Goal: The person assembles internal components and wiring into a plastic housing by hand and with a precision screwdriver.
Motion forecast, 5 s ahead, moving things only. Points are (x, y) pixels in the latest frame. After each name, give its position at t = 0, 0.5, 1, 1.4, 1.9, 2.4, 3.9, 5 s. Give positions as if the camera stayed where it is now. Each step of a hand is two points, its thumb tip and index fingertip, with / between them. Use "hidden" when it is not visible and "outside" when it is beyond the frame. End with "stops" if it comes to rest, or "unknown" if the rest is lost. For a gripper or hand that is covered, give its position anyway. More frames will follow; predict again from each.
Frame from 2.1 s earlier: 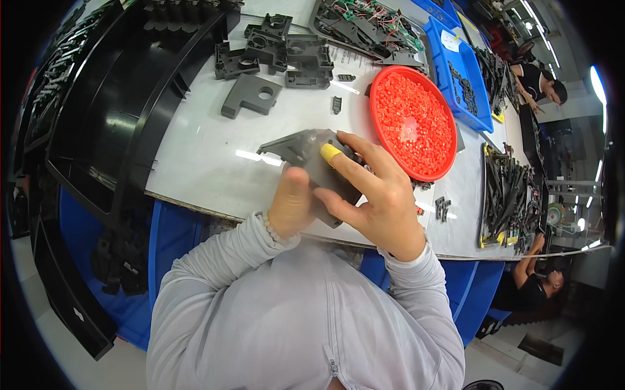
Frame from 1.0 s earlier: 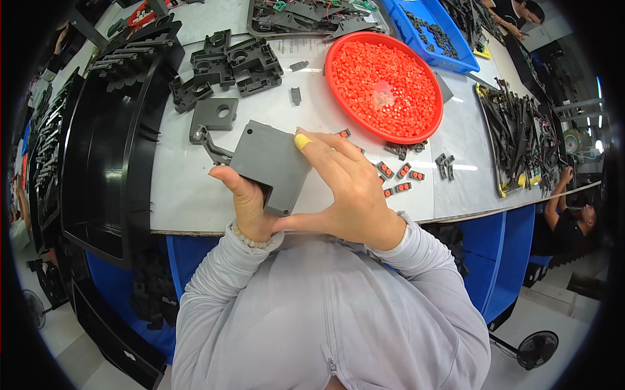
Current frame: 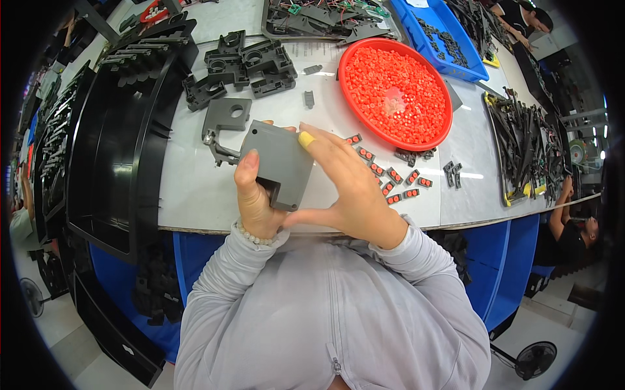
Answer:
gray covered housing assembly with arm: (276, 162) (279, 168) (278, 145) (241, 159) (103, 111) (109, 83) hidden hidden
gray housing shell with round hole: (227, 115) (227, 115) (227, 115) (227, 115) (227, 115) (227, 115) (237, 123) (234, 120)
gray tapered arm with wired components: hidden hidden hidden hidden hidden hidden (314, 14) outside
left hand: (249, 151)/(270, 123) (254, 163)/(275, 123) (241, 136)/(282, 125) (207, 153)/(239, 128) (105, 109)/(101, 107) (116, 81)/(99, 87) (245, 140)/(216, 107) (249, 138)/(226, 111)
right hand: (290, 215)/(306, 140) (307, 160)/(289, 150) (273, 196)/(304, 117) (279, 214)/(297, 128) (308, 209)/(309, 155) (348, 220)/(358, 182) (325, 23)/(320, 4) outside

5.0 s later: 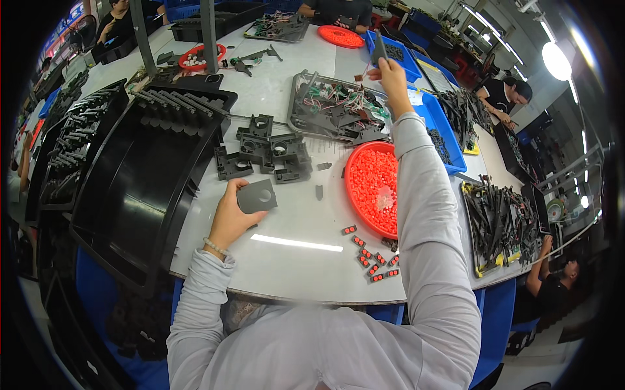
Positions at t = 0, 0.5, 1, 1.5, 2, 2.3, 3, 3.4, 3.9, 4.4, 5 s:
gray housing shell with round hole: (256, 197) (257, 195) (283, 235) (291, 249) (298, 258) (288, 251) (306, 257) (311, 253) (315, 253) (315, 247) (318, 248)
gray tapered arm with wired components: (379, 51) (426, 51) (306, 214) (302, 239) (300, 246) (284, 248) (290, 258) (299, 257) (310, 265) (306, 252) (287, 215)
small gray insert with two red buttons: (364, 261) (364, 261) (364, 261) (364, 261) (364, 261) (364, 261) (348, 265) (335, 268) hidden hidden (318, 251)
left hand: (265, 214)/(248, 187) (268, 209)/(252, 177) (282, 246)/(294, 204) (305, 265)/(308, 222) (312, 276)/(313, 255) (302, 276)/(293, 225) (306, 293)/(307, 222) (318, 288)/(316, 216) (326, 294)/(323, 222) (322, 283)/(317, 215) (306, 262)/(319, 201)
right hand: (378, 59)/(373, 64) (432, 65)/(418, 62) (320, 231)/(321, 220) (323, 248)/(325, 241) (322, 255)/(324, 246) (383, 233)/(376, 224) (361, 266)/(360, 257) (348, 274)/(346, 265) (336, 275)/(332, 263) (327, 266)/(326, 256) (317, 282)/(310, 249)

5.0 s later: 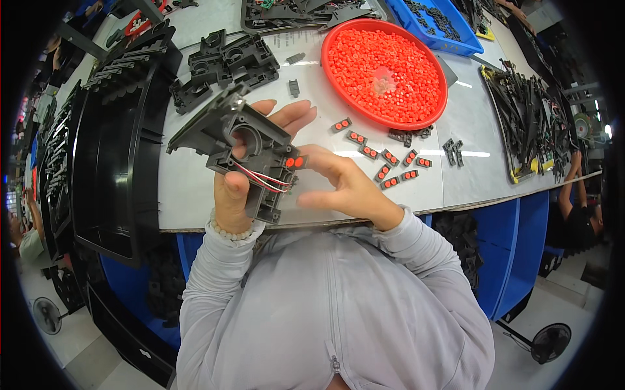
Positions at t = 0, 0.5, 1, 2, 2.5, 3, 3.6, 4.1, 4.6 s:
gray housing shell with round hole: (258, 158) (247, 165) (244, 166) (245, 163) (246, 164) (247, 166) (245, 174) (248, 172) (251, 164)
gray tapered arm with wired components: (207, 125) (198, 127) (209, 134) (203, 157) (221, 175) (224, 180) (218, 200) (224, 194) (228, 184)
small gray insert with two red buttons: (295, 162) (283, 177) (271, 170) (271, 161) (267, 163) (267, 167) hidden hidden hidden
left hand: (232, 185)/(269, 94) (208, 181)/(270, 108) (226, 177)/(256, 116) (247, 169)/(242, 113) (256, 173)/(243, 114) (260, 176)/(243, 117) (259, 186)/(237, 122) (259, 179)/(244, 125) (266, 174)/(246, 118)
right hand: (301, 204)/(285, 162) (295, 220)/(272, 211) (307, 206)/(294, 203) (308, 173)/(305, 148) (297, 166)/(300, 156) (293, 171)/(301, 163) (290, 171)/(300, 164) (287, 178)/(286, 159) (291, 172)/(295, 156)

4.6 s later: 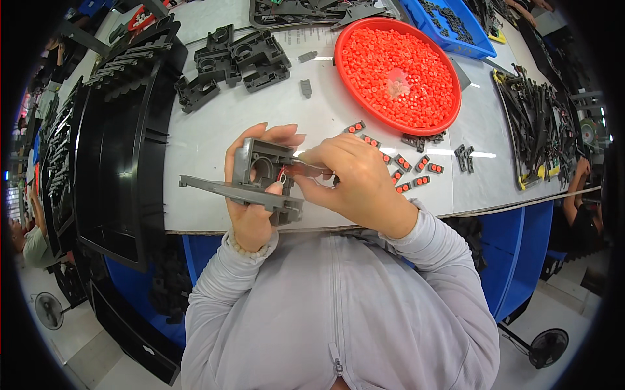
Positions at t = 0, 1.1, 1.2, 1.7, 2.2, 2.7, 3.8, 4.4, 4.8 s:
gray housing shell with round hole: (264, 173) (268, 165) (273, 166) (285, 198) (288, 188) (272, 170) (288, 184) (271, 177) (278, 178)
gray tapered arm with wired components: (239, 193) (244, 157) (252, 156) (253, 160) (248, 153) (225, 165) (239, 172) (229, 191) (249, 198)
left hand: (281, 184)/(258, 122) (276, 168)/(267, 115) (281, 171)/(275, 117) (241, 196)/(312, 147) (284, 161)/(305, 141) (266, 153)/(276, 120) (285, 170)/(297, 136) (273, 162)/(268, 125) (284, 165)/(270, 126)
right hand: (305, 179)/(309, 162) (313, 225)/(296, 220) (304, 215)/(290, 205) (285, 186)/(284, 166) (298, 171)/(287, 156) (357, 140)/(350, 136) (349, 169)/(358, 156) (323, 191)/(328, 188) (309, 197)/(315, 203)

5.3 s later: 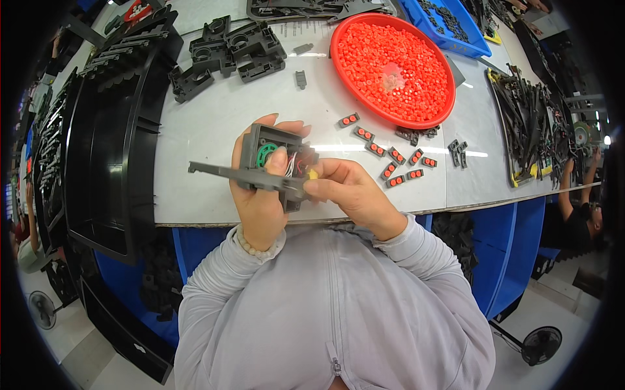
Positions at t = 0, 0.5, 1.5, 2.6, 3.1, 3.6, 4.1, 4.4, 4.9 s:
gray housing shell with round hole: (273, 162) (274, 160) (279, 154) (276, 146) (256, 163) (289, 155) (287, 157) (282, 166) (286, 164)
gray tapered arm with wired components: (246, 177) (237, 173) (246, 161) (226, 124) (205, 150) (238, 140) (241, 150) (252, 156) (257, 158)
gray L-shaped housing cover: (457, 71) (457, 71) (457, 71) (457, 71) (455, 78) (472, 90) (369, 155) (309, 173) (312, 169)
left hand: (275, 150)/(274, 116) (274, 145)/(272, 116) (278, 139)/(276, 113) (263, 124)/(278, 103) (241, 144)/(255, 119) (273, 137)/(287, 112) (230, 161)/(284, 111) (223, 195)/(299, 115) (254, 194)/(300, 117)
right hand: (307, 184)/(308, 190) (301, 183)/(299, 180) (316, 190)/(291, 154) (472, 105)/(476, 93) (459, 83)/(460, 78) (468, 85)/(478, 72) (370, 175)/(374, 106) (320, 192)/(310, 131) (320, 190)/(309, 130)

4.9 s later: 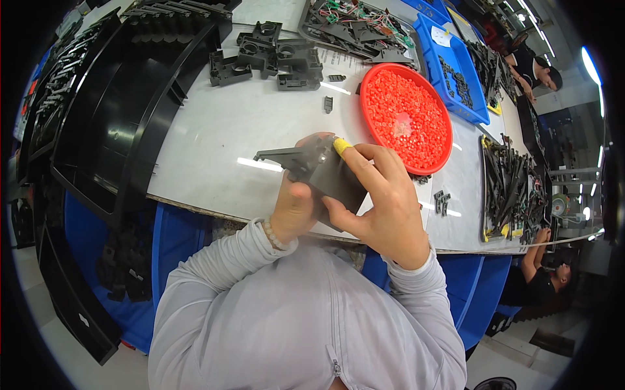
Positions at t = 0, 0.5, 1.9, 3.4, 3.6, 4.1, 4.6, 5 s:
gray housing shell with round hole: (312, 171) (308, 169) (299, 163) (121, 69) (165, 51) (185, 48) hidden hidden
gray tapered arm with wired components: (288, 158) (264, 137) (251, 127) (99, 60) (150, 46) (175, 41) hidden hidden
gray L-shaped housing cover: (337, 180) (313, 167) (297, 163) (126, 72) (169, 54) (188, 52) hidden hidden
left hand: (288, 186)/(328, 136) (250, 154)/(314, 129) (289, 144)/(306, 122) (119, 65)/(117, 58) (168, 60)/(166, 50) (178, 66)/(183, 44) (140, 68)/(146, 54) (174, 122)/(182, 88)
right hand: (334, 201)/(344, 147) (316, 221)/(358, 149) (318, 208)/(348, 151) (324, 216)/(335, 167) (335, 210)/(347, 171) (337, 205)/(349, 168) (414, 278)/(409, 260) (418, 274)/(418, 275)

